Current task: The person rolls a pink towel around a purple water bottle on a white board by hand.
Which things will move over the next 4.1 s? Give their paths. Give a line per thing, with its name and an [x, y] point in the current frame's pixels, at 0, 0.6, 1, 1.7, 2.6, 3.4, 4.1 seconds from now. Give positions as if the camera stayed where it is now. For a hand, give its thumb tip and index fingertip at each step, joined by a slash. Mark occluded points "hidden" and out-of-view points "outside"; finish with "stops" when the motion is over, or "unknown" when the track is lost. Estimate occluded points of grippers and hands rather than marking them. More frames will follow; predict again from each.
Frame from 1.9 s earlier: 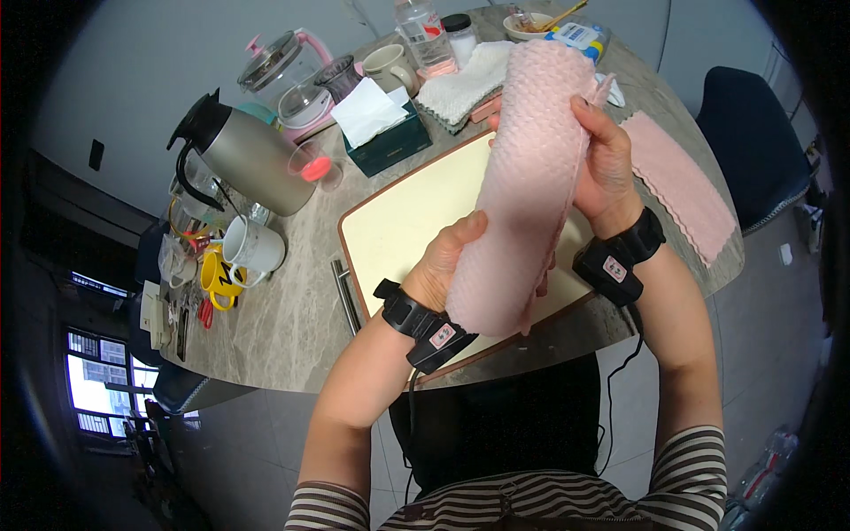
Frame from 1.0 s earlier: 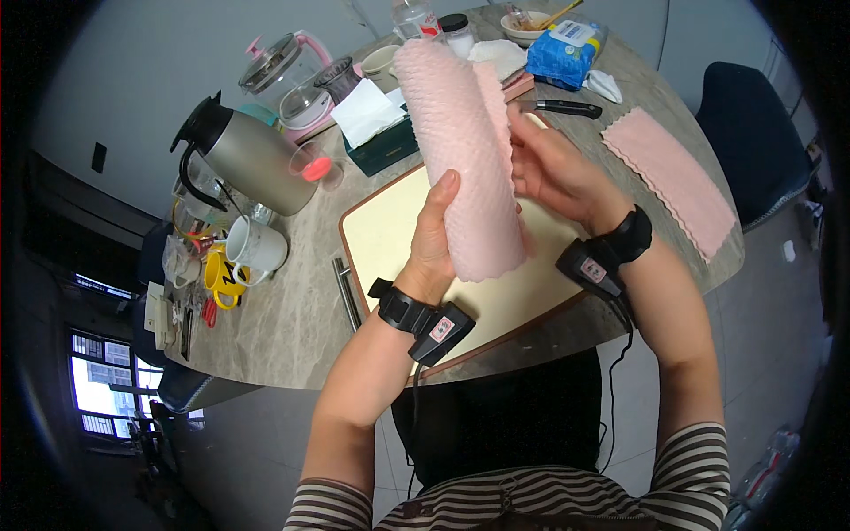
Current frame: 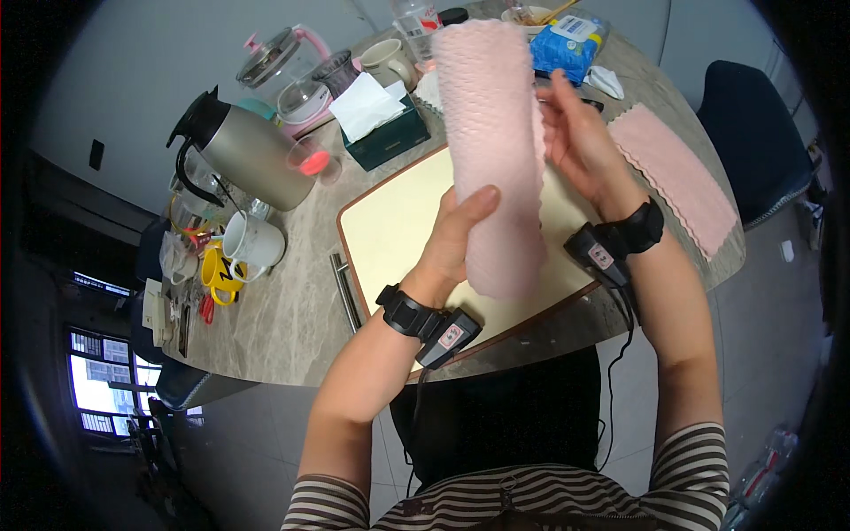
pink towel rolled around a purple bottle: [495, 159] [498, 159] [511, 149] [507, 165] [500, 180] [519, 186] [529, 193]
left hand: [497, 188]/[520, 175] [506, 190]/[513, 170] [512, 190]/[517, 165] [427, 147]/[510, 155] [481, 171]/[528, 184] [513, 195]/[532, 193] [528, 215]/[539, 198]
right hand: [552, 77]/[527, 89] [487, 147]/[478, 122] [504, 129]/[491, 112] [512, 113]/[476, 125] [501, 133]/[480, 135] [528, 97]/[508, 98] [558, 70]/[531, 72]

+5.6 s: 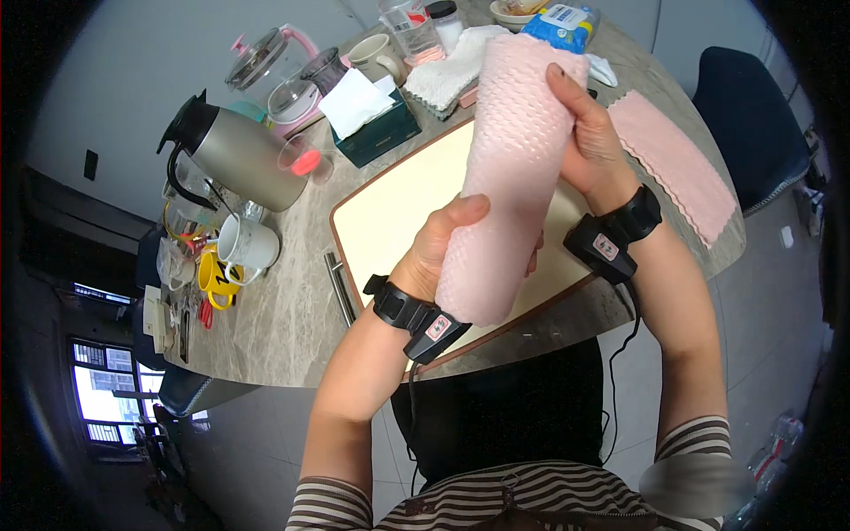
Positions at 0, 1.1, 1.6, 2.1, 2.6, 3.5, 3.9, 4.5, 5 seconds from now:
pink towel rolled around a purple bottle: [513, 179] [474, 159] [495, 164] [472, 157] [481, 154] [526, 105] [520, 100] [544, 94] [535, 95]
left hand: [478, 193]/[534, 197] [448, 165]/[509, 167] [485, 181]/[517, 180] [460, 165]/[502, 160] [463, 159]/[511, 163] [520, 214]/[530, 184] [522, 214]/[526, 199] [542, 215]/[539, 191] [534, 229]/[540, 213]
right hand: [548, 65]/[513, 60] [488, 121]/[464, 145] [539, 67]/[516, 57] [477, 142]/[454, 154] [479, 144]/[466, 151] [532, 75]/[512, 76] [534, 78]/[510, 82] [556, 75]/[527, 80] [548, 88]/[530, 86]

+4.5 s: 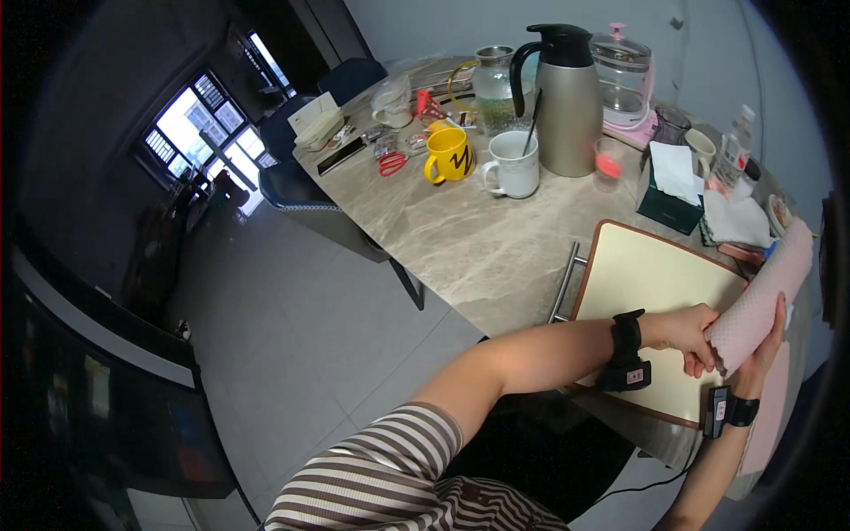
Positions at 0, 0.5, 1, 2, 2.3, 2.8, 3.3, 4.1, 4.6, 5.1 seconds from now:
pink towel rolled around a purple bottle: [766, 299] [764, 295] [765, 297] [699, 322] [705, 323] [701, 318] stops
gold remote control with white buttons: [344, 133] [344, 133] [344, 133] [344, 133] [344, 133] [344, 133] [342, 135] [333, 124] [367, 163] [424, 211]
left hand: [708, 363]/[716, 348] [697, 366]/[706, 360] [710, 291]/[715, 288] [703, 284]/[701, 280] [520, 192]/[522, 191] [317, 138]/[319, 137] [344, 141]/[340, 138] [337, 130]/[334, 132] [363, 170]/[382, 160] [424, 197]/[441, 191]
right hand: [777, 294]/[762, 278] [772, 300]/[761, 284] [773, 295]/[764, 273] [711, 307]/[702, 308] [721, 308]/[711, 307] [565, 384]/[574, 371] [466, 337]/[474, 308] [465, 335]/[473, 313] [471, 324]/[480, 304] [472, 316]/[474, 295]

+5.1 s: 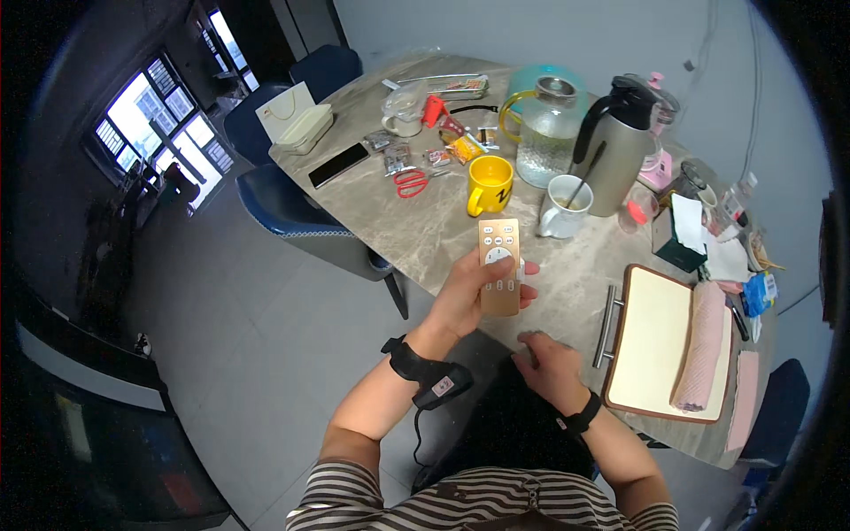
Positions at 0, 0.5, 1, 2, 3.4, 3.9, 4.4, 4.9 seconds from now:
gold remote control with white buttons: [499, 267] [537, 285] [544, 306] [515, 301] [491, 371] [504, 359] [448, 282] [409, 204]
left hand: [508, 256]/[513, 244] [534, 254]/[550, 245] [538, 283]/[550, 274] [500, 276]/[520, 265] [428, 363]/[463, 309] [464, 335]/[495, 304] [442, 275]/[450, 260] [405, 195]/[411, 194]
right hand: [521, 356]/[525, 337] [519, 352]/[525, 338] [531, 341]/[528, 337] [524, 347]/[526, 337] stops

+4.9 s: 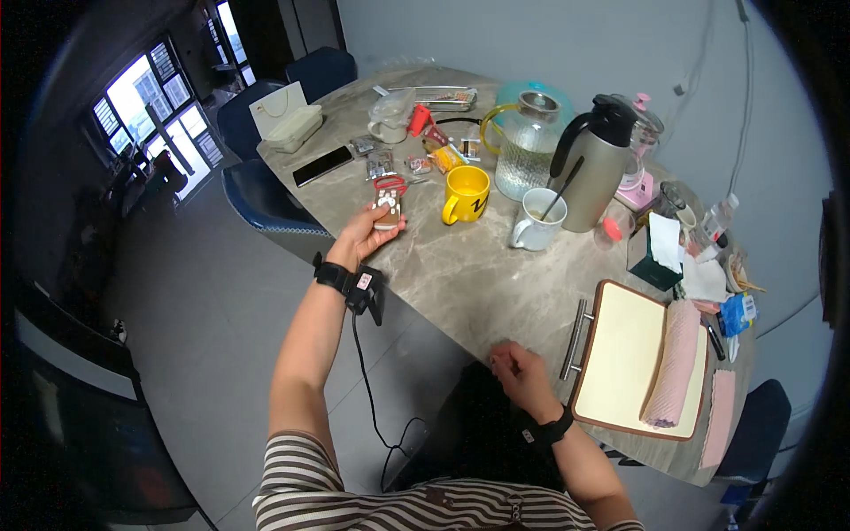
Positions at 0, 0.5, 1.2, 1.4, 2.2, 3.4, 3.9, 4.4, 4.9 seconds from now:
gold remote control with white buttons: [388, 208] [383, 164] [408, 155] hidden hidden hidden hidden [401, 148] [409, 144]
left hand: [385, 199]/[391, 200] [382, 158]/[383, 158] [401, 158]/[401, 155] [388, 157]/[393, 162] [626, 337]/[634, 331] [657, 350]/[661, 355] [666, 348]/[670, 346] [412, 175]/[417, 175] [413, 156]/[399, 143]
right hand: [493, 357]/[497, 352] [499, 361]/[501, 358] [502, 364]/[504, 360] [494, 357]/[494, 352] [687, 408]/[681, 402] [686, 362]/[679, 362] [692, 374]/[682, 382] [687, 376]/[678, 380] [690, 388]/[682, 391]

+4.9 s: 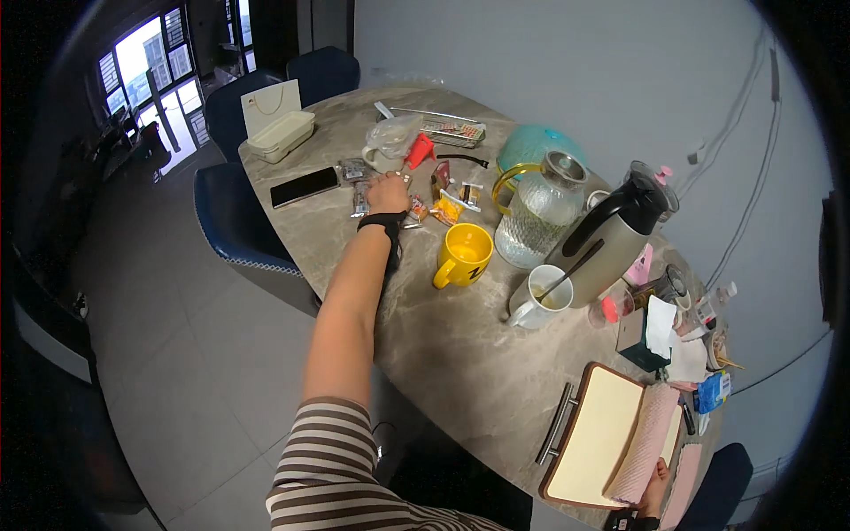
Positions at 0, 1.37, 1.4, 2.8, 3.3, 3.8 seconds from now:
gold remote control with white buttons: [398, 179] [622, 423] [631, 432] [642, 473] [647, 521] [615, 511]
left hand: [401, 193]/[388, 175] [591, 408]/[619, 407] [601, 419]/[630, 420] [642, 447]/[648, 437] [632, 502]/[640, 487] [611, 482]/[617, 482]
right hand: [654, 456]/[646, 459] [641, 452]/[638, 448] [640, 451]/[637, 446] [643, 453]/[638, 449] [639, 452]/[634, 448] [627, 450]/[623, 443]

